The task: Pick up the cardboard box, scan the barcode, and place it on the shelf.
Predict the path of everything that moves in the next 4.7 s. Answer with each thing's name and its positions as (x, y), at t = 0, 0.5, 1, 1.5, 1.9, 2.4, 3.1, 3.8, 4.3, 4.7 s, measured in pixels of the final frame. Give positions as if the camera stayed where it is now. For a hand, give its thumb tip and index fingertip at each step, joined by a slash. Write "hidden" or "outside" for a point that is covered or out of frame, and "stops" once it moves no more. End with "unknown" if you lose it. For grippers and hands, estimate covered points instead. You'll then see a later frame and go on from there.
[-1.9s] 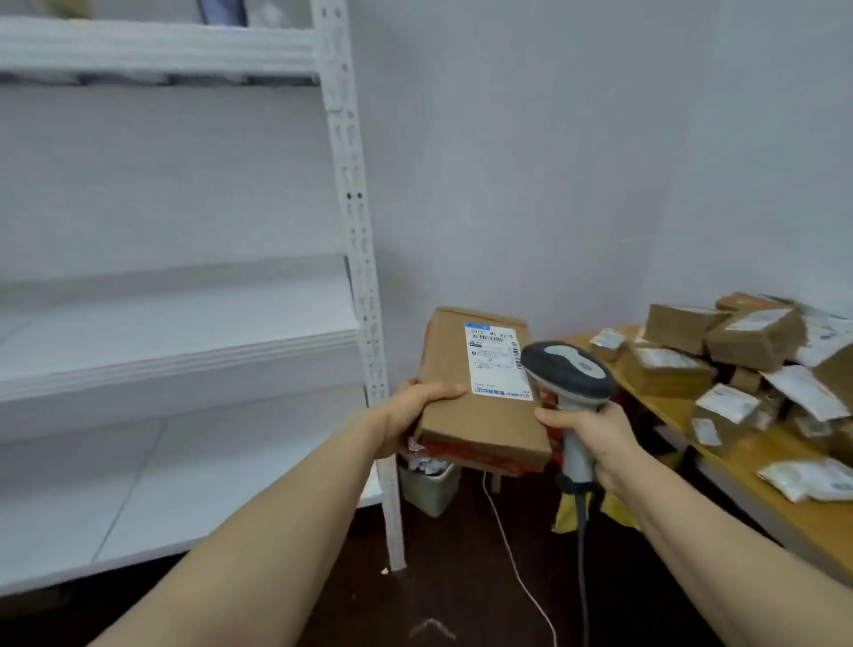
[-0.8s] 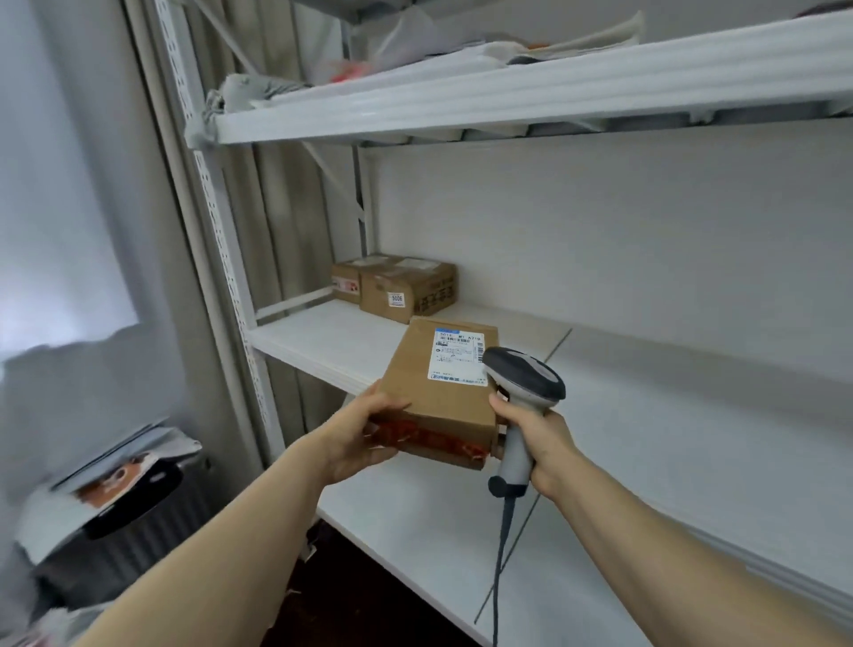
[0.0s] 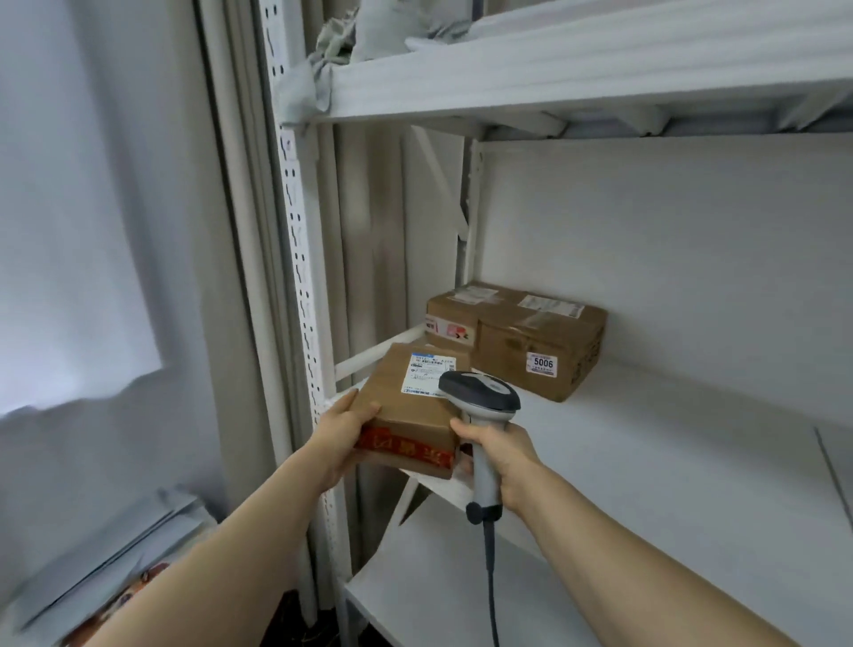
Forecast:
handheld barcode scanner: (481, 416) (469, 394) (504, 403) (617, 462) hidden hidden hidden hidden hidden hidden
flat cardboard box with red tape: (416, 406) (389, 362) (398, 348) (395, 351) hidden hidden hidden hidden hidden hidden
left hand: (376, 400)/(367, 389) (415, 387)/(396, 358) (425, 372)/(405, 341) (541, 419)/(537, 360) outside unknown
right hand: (444, 425)/(457, 425) (437, 400)/(446, 401) (472, 411)/(478, 409) (574, 458)/(581, 462) outside unknown

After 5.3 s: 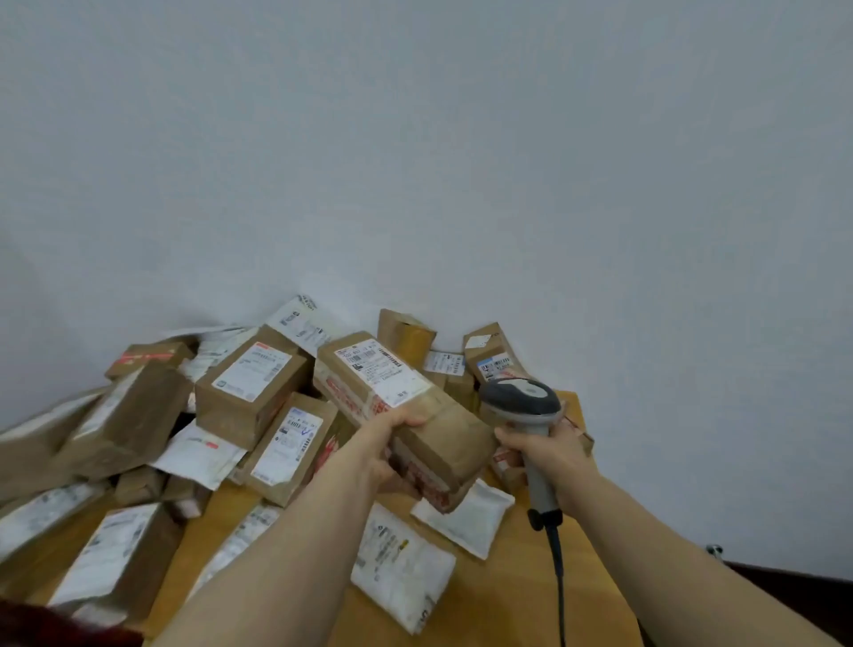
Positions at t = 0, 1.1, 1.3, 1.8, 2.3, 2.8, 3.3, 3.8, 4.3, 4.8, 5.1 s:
handheld barcode scanner: (525, 422) (399, 482) (386, 488) (381, 498) (357, 509) (324, 504) outside hidden hidden hidden hidden
long taped cardboard box: (404, 418) (269, 497) (256, 506) (243, 519) (208, 542) (184, 591) hidden hidden hidden hidden hidden
left hand: (437, 431)/(414, 434) (300, 518)/(262, 499) (285, 527)/(248, 505) (273, 537)/(235, 516) (248, 554)/(209, 536) (189, 593)/(178, 586) outside unknown
right hand: (491, 426)/(513, 421) (355, 530)/(378, 533) (342, 538)/(368, 550) (334, 551)/(358, 561) (311, 564)/(335, 591) (264, 583)/(291, 553) outside unknown

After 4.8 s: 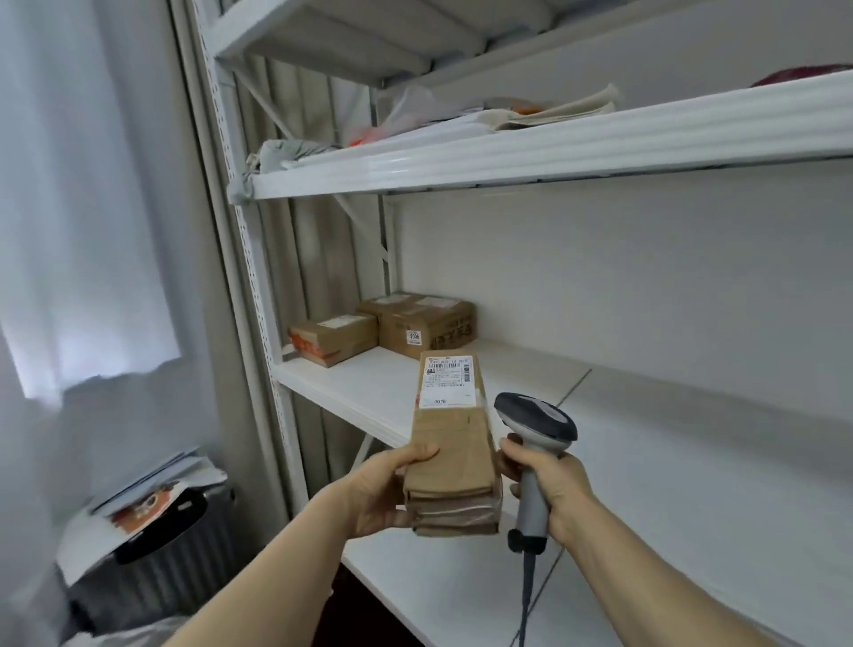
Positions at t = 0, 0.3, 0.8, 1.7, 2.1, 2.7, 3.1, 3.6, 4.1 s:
handheld barcode scanner: (536, 443) (498, 378) (466, 303) (449, 311) (450, 314) (454, 319) (520, 386) hidden hidden
long taped cardboard box: (453, 442) (411, 370) (371, 296) (391, 281) (398, 277) (380, 266) (390, 274) hidden hidden
left hand: (446, 459)/(446, 466) (406, 368)/(411, 387) (395, 297)/(398, 313) unknown
right hand: (495, 449)/(507, 447) (470, 378)/(473, 387) (450, 298)/(450, 308) (437, 308)/(439, 316) (438, 311)/(439, 320) (440, 312)/(443, 324) (500, 376)/(505, 391) outside unknown

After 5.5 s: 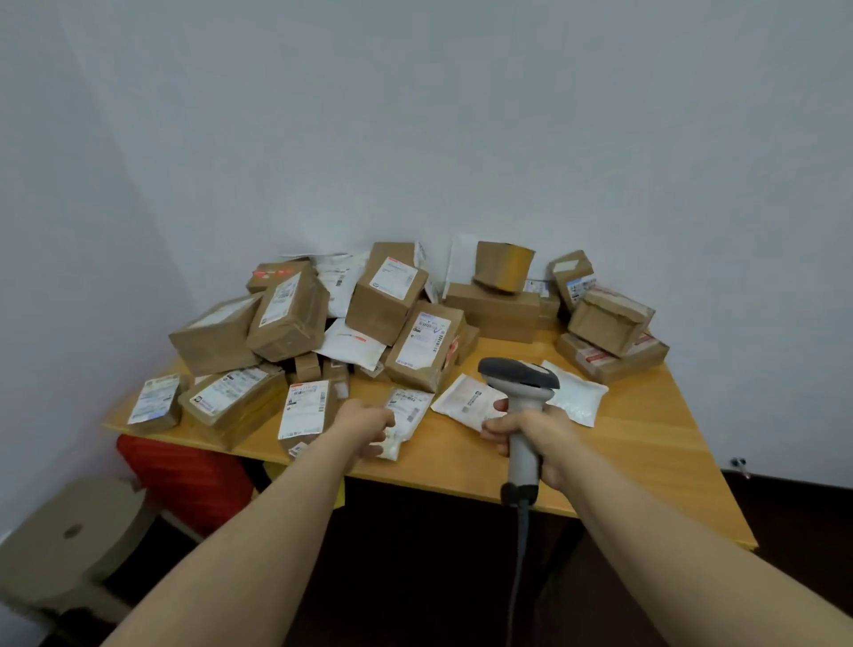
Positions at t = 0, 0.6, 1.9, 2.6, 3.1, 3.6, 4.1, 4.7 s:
handheld barcode scanner: (521, 403) (458, 346) (536, 306) (543, 290) (542, 291) (519, 299) (330, 442) hidden
small cardboard box with blue-marked label: (425, 344) (426, 345) (447, 305) (408, 302) (400, 308) (393, 322) (226, 524) hidden
left hand: (389, 421)/(388, 416) (403, 369)/(395, 357) (461, 317)/(443, 330) (431, 317)/(404, 326) (419, 321)/(392, 331) (400, 336)/(379, 348) (216, 563)/(212, 545) unknown
right hand: (484, 431)/(493, 413) (434, 361)/(443, 356) (512, 325)/(513, 314) (520, 324)/(537, 323) (521, 326)/(537, 325) (491, 336)/(497, 327) (301, 518)/(310, 477) unknown

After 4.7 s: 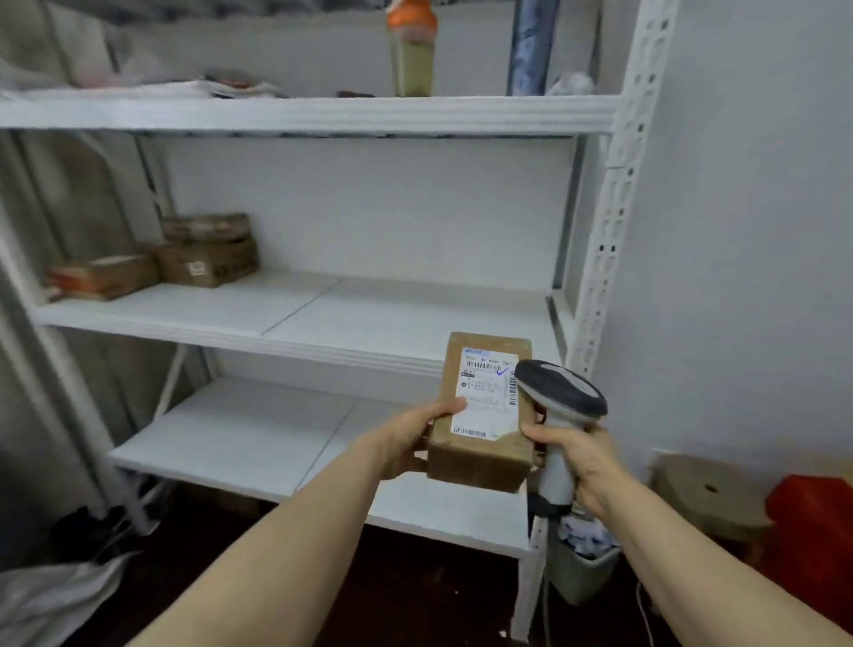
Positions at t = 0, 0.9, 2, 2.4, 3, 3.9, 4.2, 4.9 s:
handheld barcode scanner: (561, 414) (219, 297) (135, 278) (151, 279) (200, 290) (584, 599) outside hidden
small cardboard box with blue-marked label: (482, 410) (150, 287) (93, 263) (113, 264) (114, 265) hidden hidden hidden
left hand: (469, 404)/(464, 420) (142, 302)/(148, 308) (108, 291)/(118, 269) (114, 278)/(126, 269) (181, 300)/(196, 274) (520, 507)/(579, 473) (726, 593)/(818, 565) outside
right hand: (516, 437)/(527, 419) (190, 309)/(202, 302) (111, 285)/(128, 285) (134, 290)/(139, 285) (181, 296)/(192, 291) (542, 587)/(552, 593) outside outside

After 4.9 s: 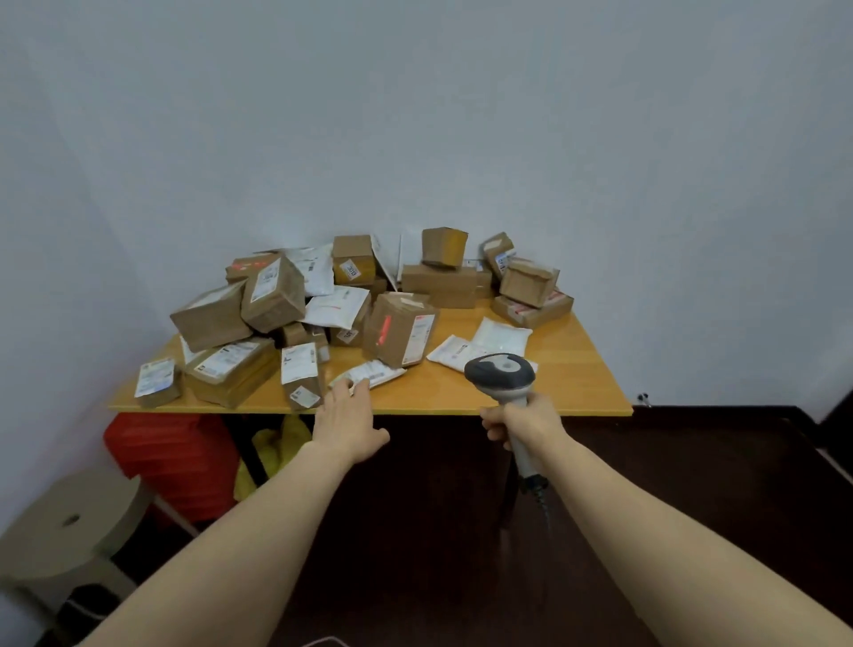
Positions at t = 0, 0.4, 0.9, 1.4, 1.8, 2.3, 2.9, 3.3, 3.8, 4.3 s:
handheld barcode scanner: (505, 390) (493, 330) (457, 305) (455, 299) (475, 283) (489, 288) (489, 278) (490, 277) (484, 281) (481, 282)
cardboard box with red-marked label: (399, 331) (399, 331) (404, 321) (403, 318) (404, 297) (385, 317) (375, 311) (374, 311) (363, 316) (357, 321)
left hand: (385, 432)/(361, 375) (409, 369)/(368, 328) (412, 348)/(360, 307) (412, 329)/(362, 306) (413, 303)/(378, 302) (409, 324)/(345, 324) (400, 317)/(328, 313) (397, 318)/(323, 313) (386, 322)/(313, 317) (379, 328)/(303, 321)
right hand: (482, 416)/(487, 412) (473, 347)/(479, 344) (440, 314)/(445, 313) (438, 305)/(446, 304) (456, 289)/(459, 290) (472, 310)/(486, 311) (477, 306)/(490, 301) (477, 303)/(489, 298) (471, 307)/(482, 302) (469, 310)/(479, 306)

